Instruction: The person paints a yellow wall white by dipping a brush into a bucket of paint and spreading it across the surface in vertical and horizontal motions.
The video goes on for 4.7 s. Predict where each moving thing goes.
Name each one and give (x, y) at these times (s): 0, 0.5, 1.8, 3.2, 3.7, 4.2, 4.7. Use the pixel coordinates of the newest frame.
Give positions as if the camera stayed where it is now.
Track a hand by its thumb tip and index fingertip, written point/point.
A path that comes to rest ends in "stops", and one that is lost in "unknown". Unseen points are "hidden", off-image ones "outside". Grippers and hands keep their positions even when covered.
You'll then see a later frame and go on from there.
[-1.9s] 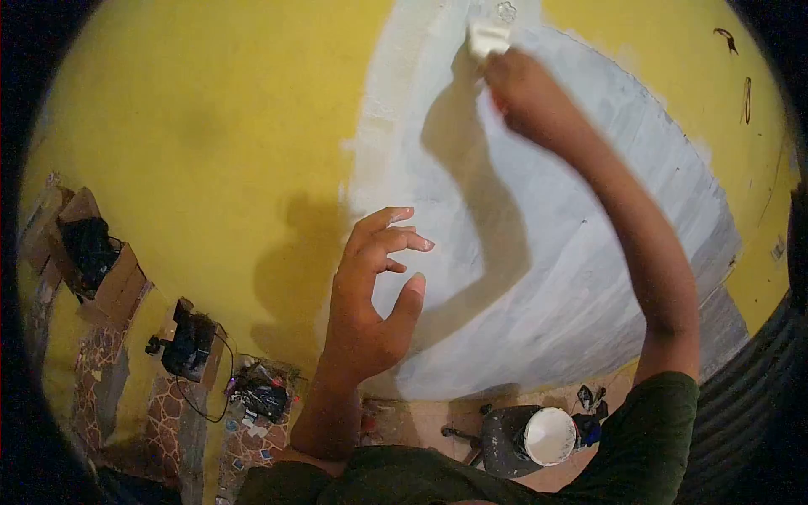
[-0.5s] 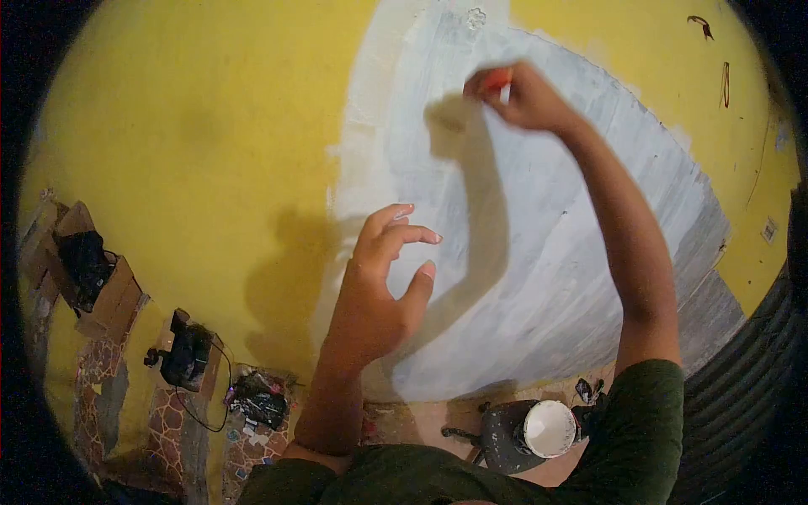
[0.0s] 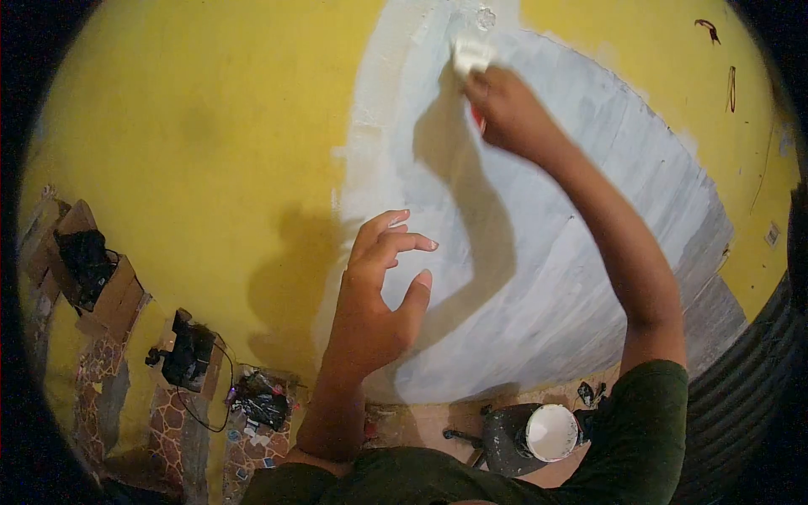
paintbrush with red-tipped wooden handle: (473, 73) (467, 36) (427, 169) (456, 190) (495, 26) (458, 140) (461, 59)
left hand: (422, 280)/(429, 247) (415, 287)/(421, 254) (387, 302)/(392, 275) (422, 302)/(427, 275) (443, 304)/(451, 277) (424, 281)/(435, 250) (417, 300)/(426, 272)
right hand: (476, 109)/(476, 100) (482, 43)/(463, 43) (421, 220)/(419, 194) (482, 198)/(467, 196) (507, 26)/(496, 23) (480, 141)/(465, 138) (466, 93)/(448, 82)

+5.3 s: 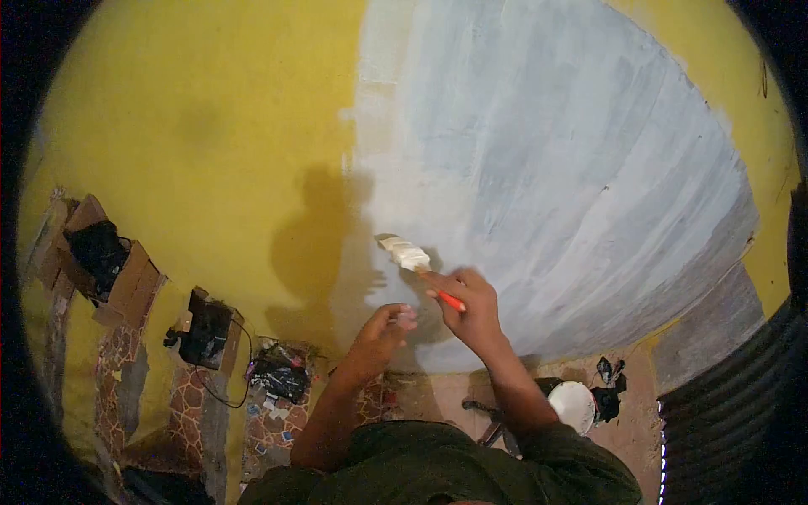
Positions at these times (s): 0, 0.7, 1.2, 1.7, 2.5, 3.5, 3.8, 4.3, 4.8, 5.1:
paintbrush with red-tipped wooden handle: (418, 266) (453, 274) (464, 285) (499, 288) (488, 287) (456, 264) (487, 189) (479, 182) (448, 279) (451, 284)
left hand: (404, 322)/(406, 308) (448, 336)/(451, 323) (430, 327)/(435, 313) (473, 342)/(478, 324) (463, 348)/(468, 323) (448, 353)/(452, 322) (453, 354)/(457, 323) (447, 345)/(450, 316) (441, 322)/(441, 318) (450, 312)/(451, 306)
right hand: (437, 296)/(434, 275) (484, 307)/(468, 289) (488, 319)/(463, 303) (523, 328)/(498, 311) (491, 314)/(486, 308) (458, 267)/(445, 283) (492, 190)/(483, 191) (477, 193)/(463, 210) (449, 295)/(434, 304) (466, 295)/(437, 301)

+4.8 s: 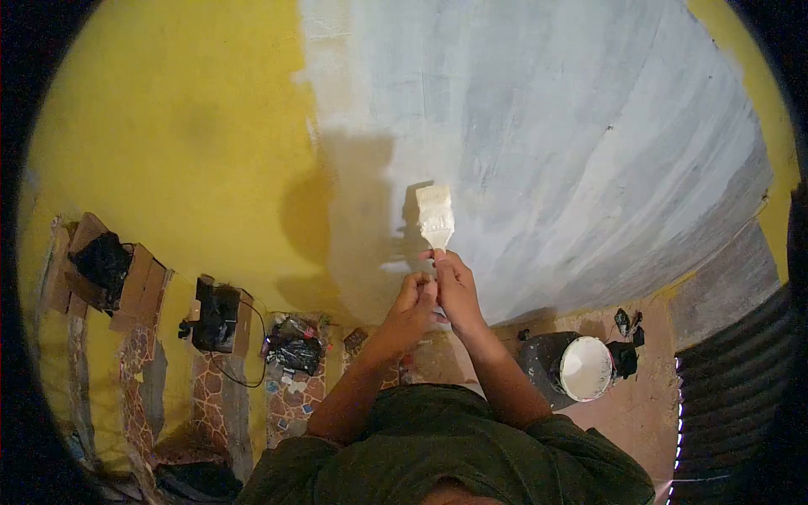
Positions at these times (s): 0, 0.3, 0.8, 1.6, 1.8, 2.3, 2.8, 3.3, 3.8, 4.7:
paintbrush with red-tipped wooden handle: (438, 236) (439, 242) (442, 181) (430, 204) (435, 151) (439, 129) (457, 185) (468, 123) (427, 165) (444, 75)
left hand: (432, 284)/(434, 279) (439, 273)/(442, 266) (444, 208)/(451, 216) (420, 219)/(429, 228) (425, 162)/(433, 171) (430, 160)/(439, 167) (449, 189)/(462, 211) (469, 129)/(475, 142) (423, 195)/(434, 200) (431, 85)/(447, 104)
right hand: (440, 253)/(426, 264) (456, 253)/(427, 261) (525, 255)/(490, 278) (527, 294)/(506, 323) (533, 292)/(513, 322) (543, 259)/(519, 292) (594, 232)/(565, 255) (567, 227)/(540, 254) (541, 243)/(525, 259) (511, 303)/(499, 311)

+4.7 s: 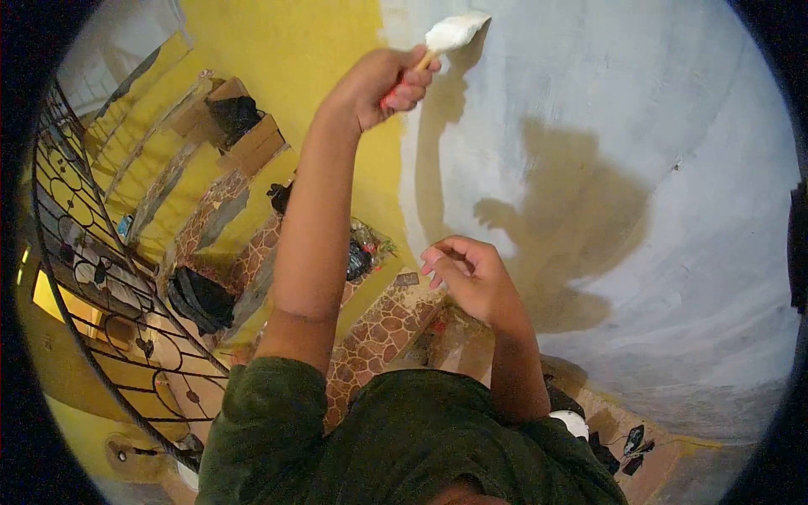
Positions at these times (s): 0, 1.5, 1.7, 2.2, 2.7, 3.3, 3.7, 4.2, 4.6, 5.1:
paintbrush with red-tipped wooden handle: (437, 44) (431, 128) (438, 195) (425, 58) (462, 135) (482, 185) (479, 107) (473, 119) (453, 208) (443, 15)
left hand: (423, 51)/(435, 67) (425, 143)/(430, 151) (432, 205)/(432, 214) (414, 55)/(423, 68) (437, 155)/(459, 159) (458, 209)/(463, 192) (398, 178)/(413, 165) (400, 188)/(417, 181) (387, 184)/(411, 176) (389, 194)/(402, 187)
right hand: (433, 258)/(428, 263) (437, 265)/(432, 271) (434, 259)/(431, 265) (424, 243)/(424, 254) (454, 209)/(451, 202) (459, 212)/(460, 205) (469, 127)/(465, 142) (467, 136)/(465, 148) (452, 206)/(438, 223) (441, 33)/(430, 56)

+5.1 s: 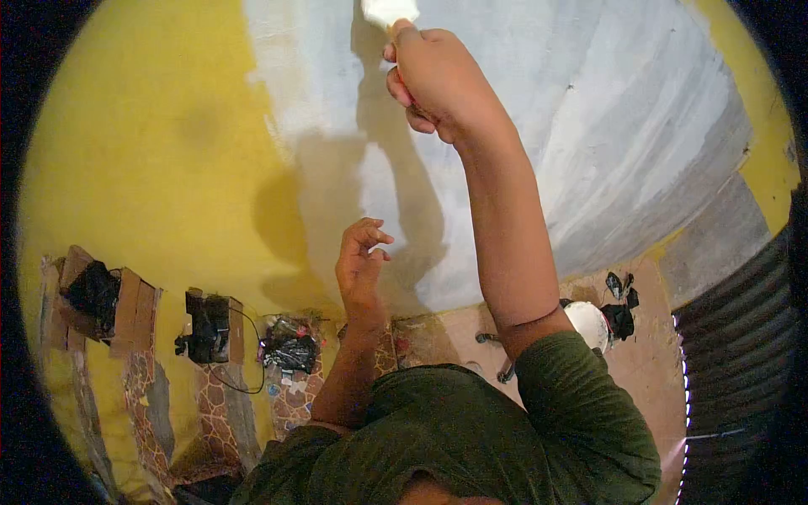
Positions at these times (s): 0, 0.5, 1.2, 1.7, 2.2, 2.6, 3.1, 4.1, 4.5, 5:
paintbrush with red-tipped wooden handle: (398, 18) (389, 220) (414, 115) (398, 227) outside (398, 39) (390, 144) (422, 164) (422, 30) (401, 162)
left hand: (378, 249)/(381, 233) (354, 255)/(355, 238) (376, 261)/(378, 247) (366, 261)/(369, 243) (350, 264)/(354, 241) (353, 259)/(356, 238) (347, 259)/(350, 240) (359, 264)/(363, 245) (376, 271)/(381, 253) (373, 267)/(375, 246)
right hand: (398, 39)/(383, 69) (385, 242)/(384, 247) (415, 130)/(413, 157) (401, 231)/(395, 237) (377, 7)/(380, 34) (414, 92)/(409, 44) (406, 165)/(406, 153) (444, 170)/(438, 163) (455, 61)/(450, 46) (405, 185)/(404, 176)

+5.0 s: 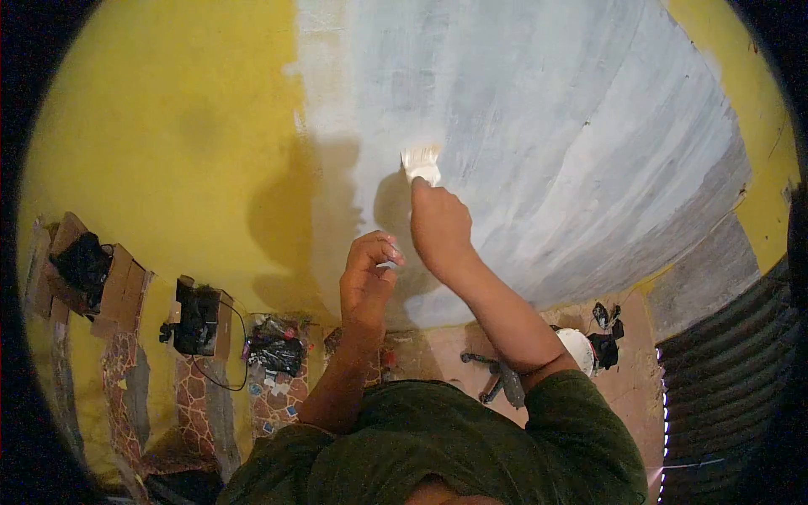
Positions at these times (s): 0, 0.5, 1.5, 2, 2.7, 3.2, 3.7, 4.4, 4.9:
paintbrush with red-tipped wooden handle: (424, 178) (479, 24) (494, 358) (536, 369) (569, 368) (558, 364) (558, 358) (566, 345) (556, 364)
left hand: (393, 277)/(397, 258) (398, 288)/(402, 269) (457, 345)/(458, 345) (522, 365)/(521, 367) (571, 359)/(571, 356) (583, 357)/(580, 354) (576, 359)/(573, 356) (589, 359)/(584, 356) (597, 359)/(592, 355)
right hand: (425, 201)/(425, 192) (466, 58)/(469, 78) (495, 369)/(487, 374) (535, 379)/(527, 383) (571, 371)/(566, 372) (556, 366)/(556, 367) (557, 359)/(556, 362) (564, 348)/(563, 352) (561, 366)/(556, 369)

